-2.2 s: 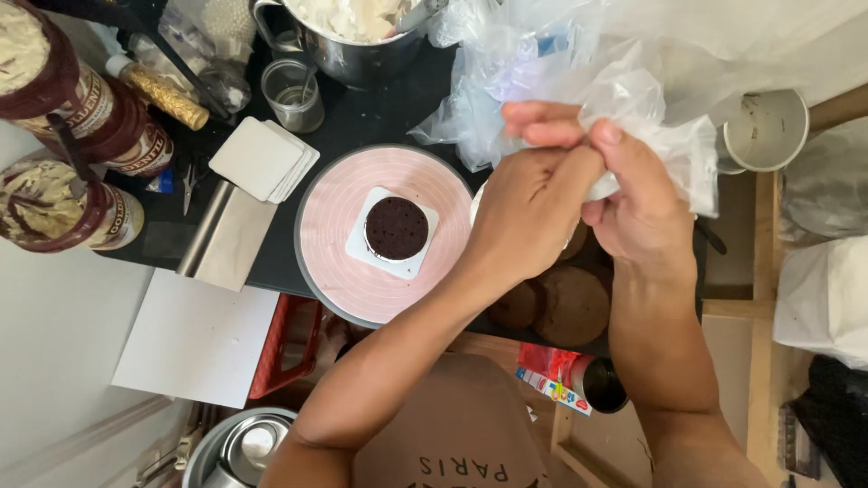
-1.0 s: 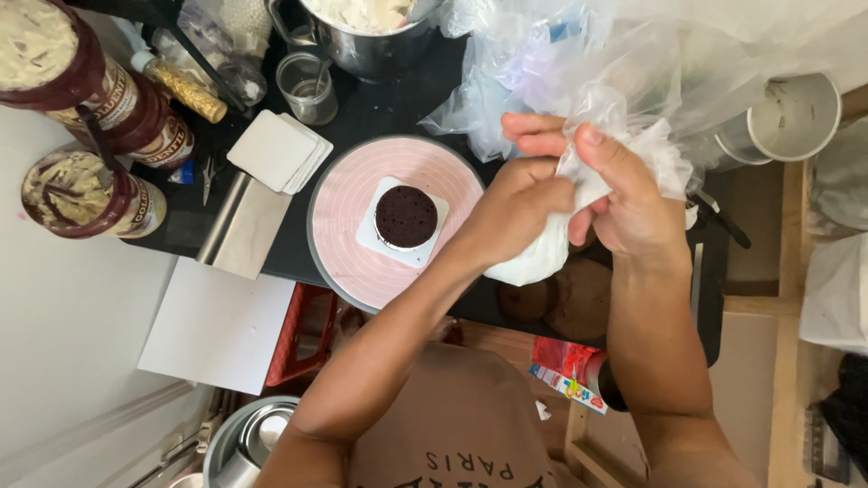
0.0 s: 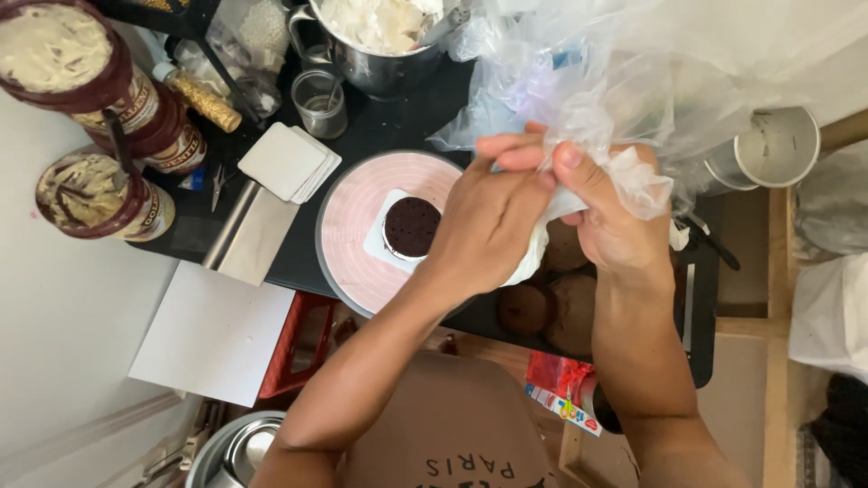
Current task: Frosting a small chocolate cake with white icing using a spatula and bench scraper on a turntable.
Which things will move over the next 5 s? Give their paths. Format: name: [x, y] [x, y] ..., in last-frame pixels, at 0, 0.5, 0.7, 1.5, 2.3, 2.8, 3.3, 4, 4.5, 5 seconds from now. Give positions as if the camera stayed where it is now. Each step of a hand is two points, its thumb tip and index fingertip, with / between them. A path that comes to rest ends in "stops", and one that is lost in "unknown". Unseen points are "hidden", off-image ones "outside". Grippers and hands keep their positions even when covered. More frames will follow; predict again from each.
piping bag of white icing: [534, 237] [553, 255] [553, 242] [530, 241] [504, 244] [545, 192] [571, 184] [598, 231] [582, 293] [548, 289]
pink cake turntable: [399, 235] [399, 235] [399, 235] [399, 235] [399, 235] [399, 235] [399, 235] [399, 235] [410, 245] [410, 248]
small chocolate cake on white square board: [411, 226] [411, 226] [411, 226] [411, 226] [411, 226] [411, 226] [411, 226] [411, 226] [411, 246] [413, 246]
left hand: [546, 203]/[552, 202] [557, 195]/[573, 198] [581, 184]/[587, 188] [544, 201]/[546, 175] [565, 164]/[539, 173] [499, 249]/[545, 172] [545, 240]/[531, 104] [435, 176]/[424, 116] [335, 283]/[341, 293] [351, 303]/[344, 306]
right hand: [565, 151]/[521, 165] [616, 117]/[573, 185] [602, 93]/[590, 175] [649, 70]/[630, 174] [521, 188]/[518, 184] [635, 116]/[548, 139] [669, 156]/[620, 151] [712, 235]/[662, 263] [675, 294]/[640, 321] [628, 283]/[607, 312]

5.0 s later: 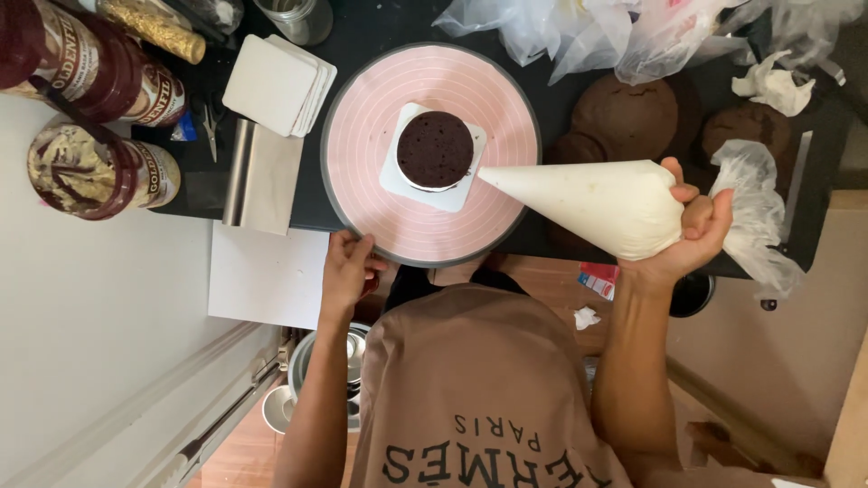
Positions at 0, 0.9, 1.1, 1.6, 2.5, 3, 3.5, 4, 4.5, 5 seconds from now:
piping bag of white icing: [610, 205] [591, 202] [589, 203] [588, 206] [590, 210] [590, 214] [590, 215] [591, 211] [589, 215] [737, 228]
pink cake turntable: [431, 155] [430, 152] [428, 154] [428, 158] [426, 159] [429, 157] [428, 157] [426, 157] [427, 156] [503, 151]
small chocolate cake on white square board: [435, 150] [432, 147] [430, 149] [425, 154] [424, 161] [430, 158] [432, 157] [429, 153] [430, 151] [504, 147]
left hand: [368, 236]/[363, 235] [406, 262]/[397, 266] [394, 259]/[375, 250] [399, 269]/[388, 268] [410, 282]/[374, 254] [415, 277]/[392, 263] [431, 291]/[399, 260] [404, 275]/[387, 258] [408, 279]/[408, 270] [401, 278]/[407, 275]
right hand: [732, 195]/[692, 237] [716, 186]/[681, 226] [712, 187]/[679, 228] [710, 186]/[675, 228] [715, 187]/[678, 230] [716, 193]/[679, 234] [712, 196]/[675, 235] [711, 196]/[676, 234] [710, 198]/[675, 236] outside/[849, 240]

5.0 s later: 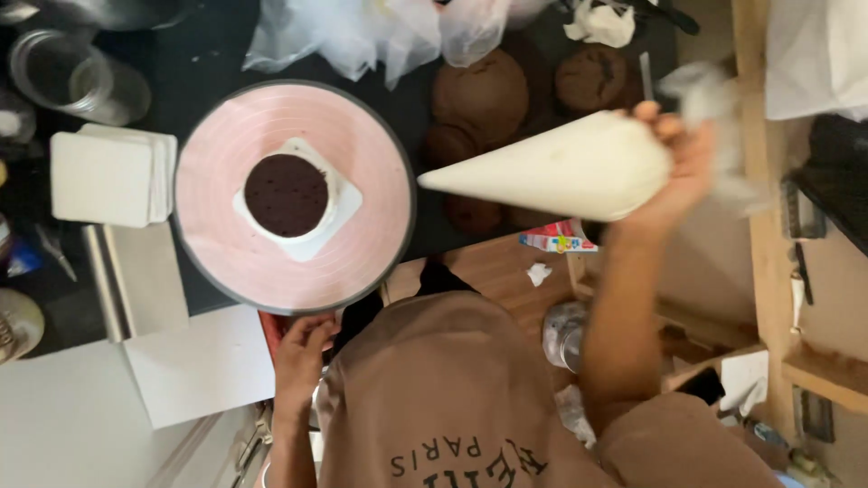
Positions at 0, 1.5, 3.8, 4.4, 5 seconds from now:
piping bag of white icing: [576, 168] [649, 233] [576, 192] stops
pink cake turntable: [294, 197] outside outside outside outside
small chocolate cake on white square board: [287, 195] outside outside outside outside
offset spatula with black handle: hidden hidden hidden [320, 318] [288, 293]
left hand: [325, 325]/[332, 319] [301, 324]/[294, 316] [207, 318]/[220, 317] [189, 344]/[197, 326] [193, 341]/[190, 322]
right hand: [709, 123]/[670, 143] [652, 115]/[651, 114] unknown

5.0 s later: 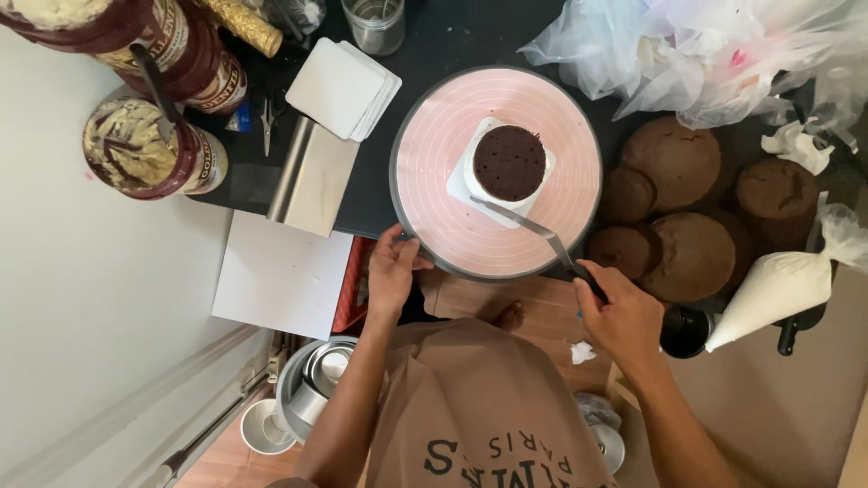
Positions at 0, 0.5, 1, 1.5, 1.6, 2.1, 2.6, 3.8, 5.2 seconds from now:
offset spatula with black handle: [553, 240] [576, 246] [584, 232] [586, 226] [605, 231] [584, 217] [564, 221] [563, 223] [566, 232]
left hand: [414, 241]/[409, 225] [408, 230]/[410, 232] [411, 232]/[410, 230] [412, 231]/[412, 235] [416, 233]/[414, 241] [426, 240]/[421, 252] [429, 241]/[426, 253] [433, 243]/[423, 239] [427, 251]/[418, 244]
right hand: [578, 280]/[581, 262] [617, 283]/[621, 261] [620, 275]/[620, 251] [621, 268]/[623, 249] [636, 272]/[639, 252] [612, 254]/[613, 233] [598, 258]/[598, 239] [598, 259]/[598, 240] [600, 269]/[602, 248]

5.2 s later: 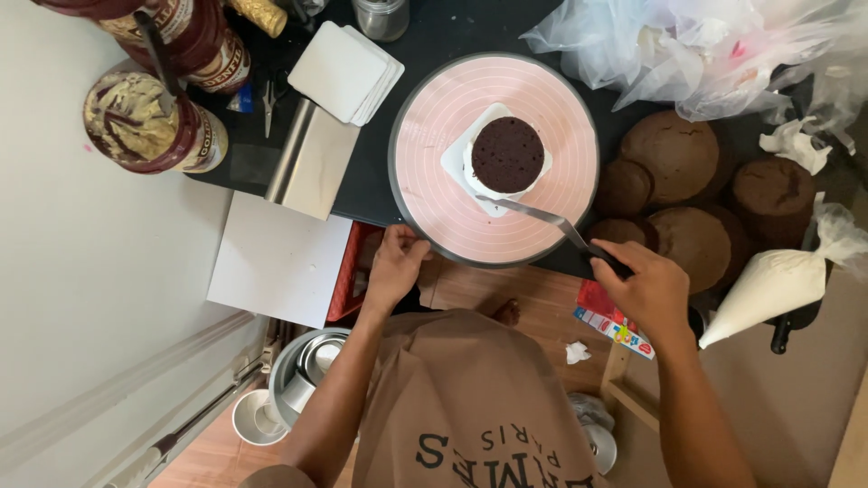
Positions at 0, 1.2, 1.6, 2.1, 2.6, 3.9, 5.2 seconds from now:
offset spatula with black handle: [564, 225] [568, 230] [604, 221] [585, 220] [573, 225] [578, 220] [569, 217]
left hand: [425, 243]/[415, 235] [416, 228]/[425, 243] [417, 233]/[428, 246] [435, 245]/[436, 254] [432, 243]/[435, 260] [431, 238]/[434, 256] [428, 236]/[435, 252]
right hand: [597, 262]/[599, 241] [599, 268]/[602, 248] [637, 262]/[643, 243] [613, 258]/[619, 235] [604, 264]/[607, 244] [612, 260]/[614, 239] [602, 255]/[606, 235]

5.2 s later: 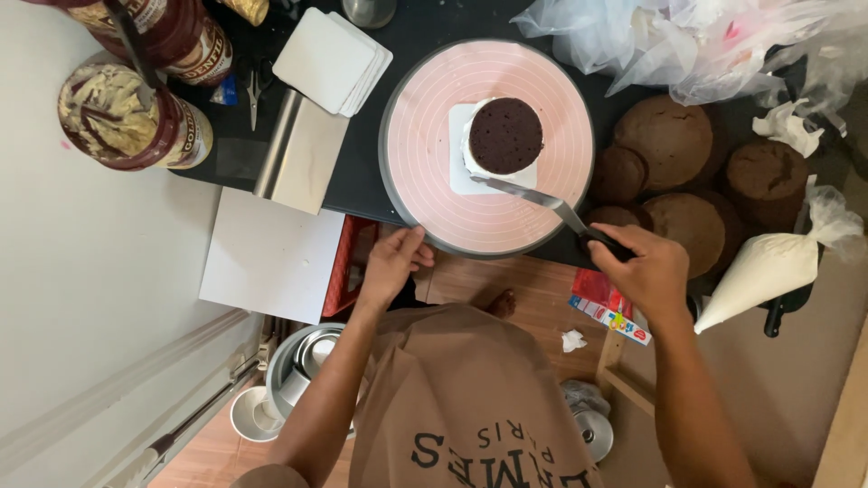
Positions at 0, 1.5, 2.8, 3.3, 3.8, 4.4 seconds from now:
offset spatula with black handle: [560, 207] [576, 198] [605, 198] [578, 207] [559, 206] [559, 208]
left hand: [419, 230]/[427, 246] [420, 229]/[425, 245] [415, 224]/[414, 219] [419, 232]/[418, 242] [423, 237]/[423, 254] [432, 240]/[432, 255]
right hand: [594, 245]/[597, 225] [608, 235]/[614, 217] [641, 235]/[647, 222] [601, 238]/[607, 219] [591, 243]/[597, 222] [591, 245]/[596, 224]

